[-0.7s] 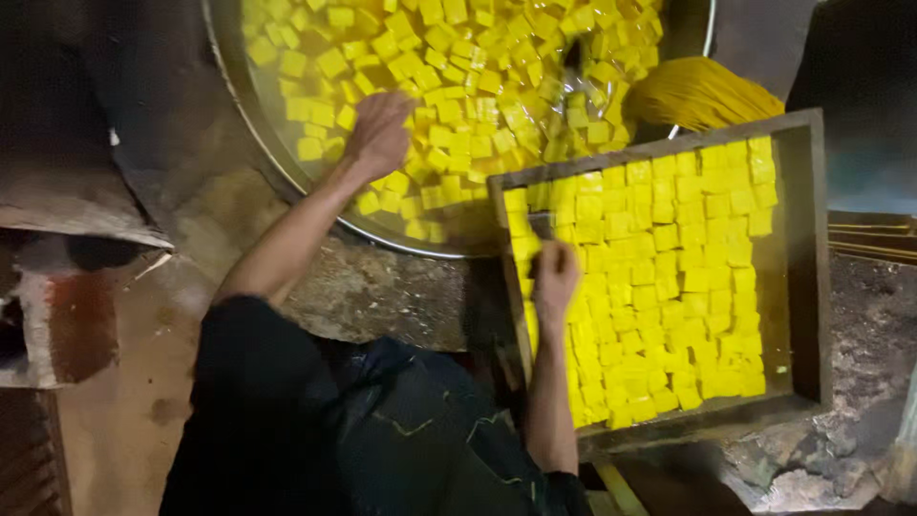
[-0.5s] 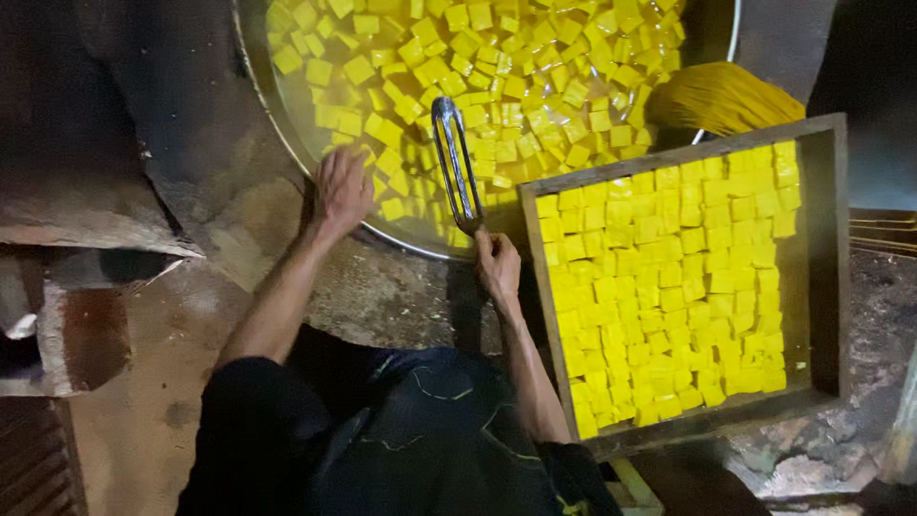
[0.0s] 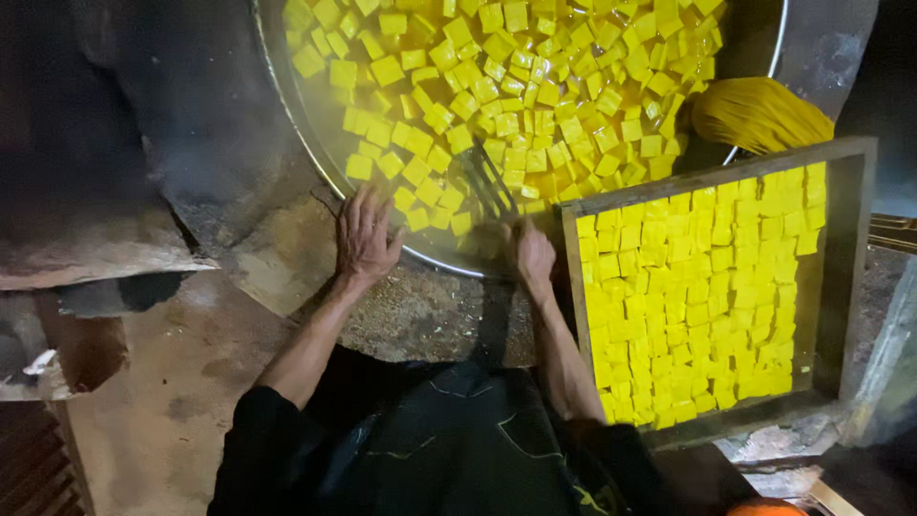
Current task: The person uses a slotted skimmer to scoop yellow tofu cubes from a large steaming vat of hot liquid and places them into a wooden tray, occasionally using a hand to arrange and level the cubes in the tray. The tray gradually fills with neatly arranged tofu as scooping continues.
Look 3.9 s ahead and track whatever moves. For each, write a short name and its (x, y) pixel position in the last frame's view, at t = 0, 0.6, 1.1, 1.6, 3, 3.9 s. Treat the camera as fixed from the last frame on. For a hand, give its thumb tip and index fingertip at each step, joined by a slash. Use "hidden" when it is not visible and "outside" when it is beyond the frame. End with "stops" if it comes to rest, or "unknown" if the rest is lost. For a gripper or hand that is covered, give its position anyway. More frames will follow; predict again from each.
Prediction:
long slotted metal skimmer: (487, 183) (465, 154) (458, 122) (459, 154) (746, 293) (819, 368)
scoop of yellow tofu cubes: hidden (461, 144) (451, 91) (458, 149) (754, 283) (795, 321)
left hand: (410, 225)/(394, 186) (408, 223)/(390, 185) (407, 222)/(392, 189) (402, 223)/(390, 190) (593, 340)/(612, 315) (604, 336)/(619, 307)
right hand: (498, 216)/(514, 217) (487, 216)/(502, 217) (462, 168)/(475, 171) (478, 212)/(492, 211) (724, 364)/(726, 366) (788, 404)/(798, 412)

